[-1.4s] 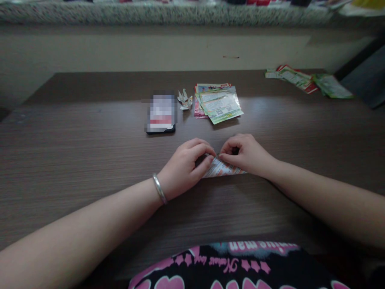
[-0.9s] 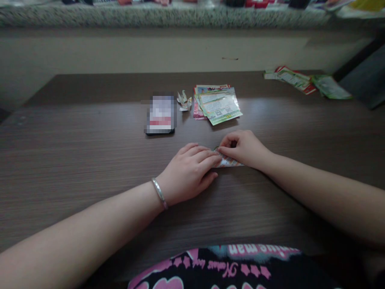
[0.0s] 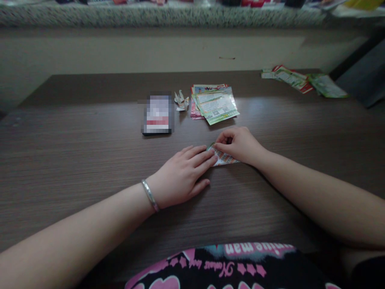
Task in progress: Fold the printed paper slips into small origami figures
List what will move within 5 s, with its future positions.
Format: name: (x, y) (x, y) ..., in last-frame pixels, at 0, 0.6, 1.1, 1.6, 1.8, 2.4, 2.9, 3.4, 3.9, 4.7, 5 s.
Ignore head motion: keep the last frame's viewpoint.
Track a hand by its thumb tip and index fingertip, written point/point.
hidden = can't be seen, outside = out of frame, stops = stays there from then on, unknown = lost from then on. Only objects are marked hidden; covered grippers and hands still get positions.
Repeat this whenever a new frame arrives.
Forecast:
left hand: (210, 181)/(219, 160) (207, 184)/(219, 166) (204, 185)/(218, 168) (202, 183)/(218, 166) (201, 184)/(217, 165) (203, 185)/(219, 166) (202, 185)/(218, 168) (200, 184)/(216, 168) (205, 178)/(217, 163) (201, 173)/(212, 165) (197, 172)/(209, 166)
right hand: (216, 145)/(218, 147) (214, 146)/(217, 148) (216, 145)/(217, 144) (229, 166)/(218, 164) (228, 169)/(214, 165) (228, 168)/(218, 168) (248, 163)/(240, 169) (255, 157)/(249, 167) (233, 166)/(216, 162) (234, 161)/(224, 165) (235, 160)/(224, 164)

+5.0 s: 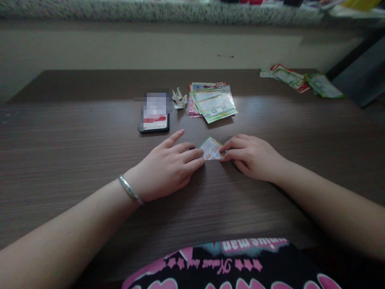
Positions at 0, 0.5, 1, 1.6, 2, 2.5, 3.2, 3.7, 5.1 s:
right hand: (233, 157)/(222, 162) (234, 156)/(224, 163) (234, 157)/(225, 163) (234, 158)/(223, 161) (223, 163)/(209, 160) (225, 162)/(212, 160) (239, 160)/(229, 162) (247, 158)/(238, 165) (230, 163)/(216, 159)

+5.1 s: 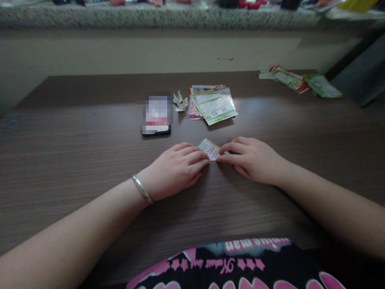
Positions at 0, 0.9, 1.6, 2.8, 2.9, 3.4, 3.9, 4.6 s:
left hand: (202, 172)/(210, 163) (189, 171)/(188, 171) (190, 170)/(191, 168) (190, 167)/(192, 167) (191, 165)/(192, 164) (198, 161)/(197, 142) (198, 161)/(198, 143) (199, 165)/(199, 144)
right hand: (231, 164)/(217, 160) (245, 156)/(238, 163) (242, 145)/(239, 147) (231, 150)/(225, 144) (231, 149)/(225, 144) (226, 152)/(222, 142) (227, 154)/(223, 147) (230, 153)/(228, 151)

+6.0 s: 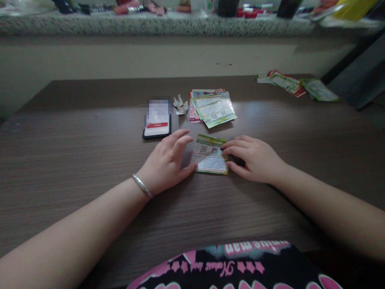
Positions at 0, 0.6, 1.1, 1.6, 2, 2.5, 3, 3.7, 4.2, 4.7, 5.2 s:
left hand: (195, 164)/(195, 141) (197, 170)/(207, 158) (197, 172)/(202, 159) (191, 169)/(194, 161) (191, 160)/(187, 160) (192, 160)/(193, 158) (196, 164)/(207, 161) (191, 164)/(198, 163) (183, 162)/(184, 163) (182, 158)/(181, 161) (189, 157)/(194, 140)
right hand: (228, 164)/(224, 157) (227, 166)/(216, 162) (227, 165)/(217, 162) (227, 159)/(221, 160) (227, 155)/(226, 153) (226, 158)/(223, 155) (223, 163)/(212, 162) (228, 162)/(219, 162) (239, 159)/(234, 164) (243, 155)/(238, 161) (224, 164)/(221, 153)

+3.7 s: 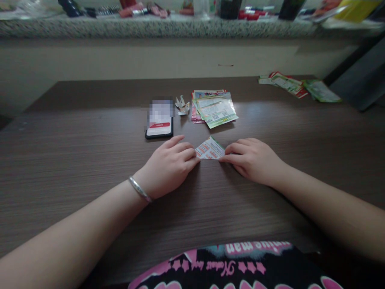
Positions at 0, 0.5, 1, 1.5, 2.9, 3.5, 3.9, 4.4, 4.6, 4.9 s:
green and white printed paper square: (211, 149) (211, 149) (212, 150) (210, 151) (209, 159) (208, 151) (208, 160) stops
left hand: (194, 163)/(200, 162) (186, 161)/(186, 162) (185, 157)/(184, 160) (191, 156)/(197, 139) (201, 161)/(204, 137) (198, 158)/(200, 156) (198, 165)/(206, 160) (207, 186)/(210, 157) (202, 178)/(206, 161) (201, 175)/(202, 166)
right hand: (230, 161)/(221, 161) (241, 158)/(236, 163) (245, 154)/(240, 160) (226, 163)/(223, 152) (216, 174)/(211, 159) (224, 161)/(219, 160) (225, 167)/(219, 167) (224, 166)/(221, 166) stops

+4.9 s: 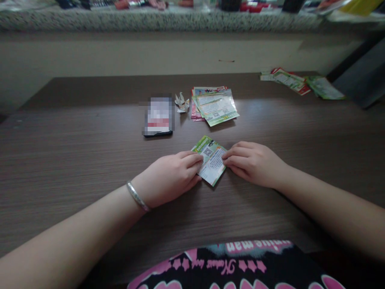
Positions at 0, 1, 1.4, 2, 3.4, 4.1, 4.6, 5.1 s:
green and white printed paper square: (210, 160) (209, 154) (210, 153) (207, 154) (208, 154) (208, 151) (208, 151) (208, 148)
left hand: (202, 177)/(203, 167) (210, 186)/(204, 178) (208, 172)/(205, 173) (201, 158)/(199, 159) (202, 159)/(199, 160) (201, 172)/(208, 164) (198, 169)/(204, 163) (199, 166)/(203, 160)
right hand: (228, 167)/(225, 167) (225, 166)/(222, 166) (226, 166)/(223, 166) (225, 166)/(214, 163) (225, 168)/(214, 164) (226, 163)/(216, 160) (226, 162)/(217, 160) (226, 159)/(218, 159)

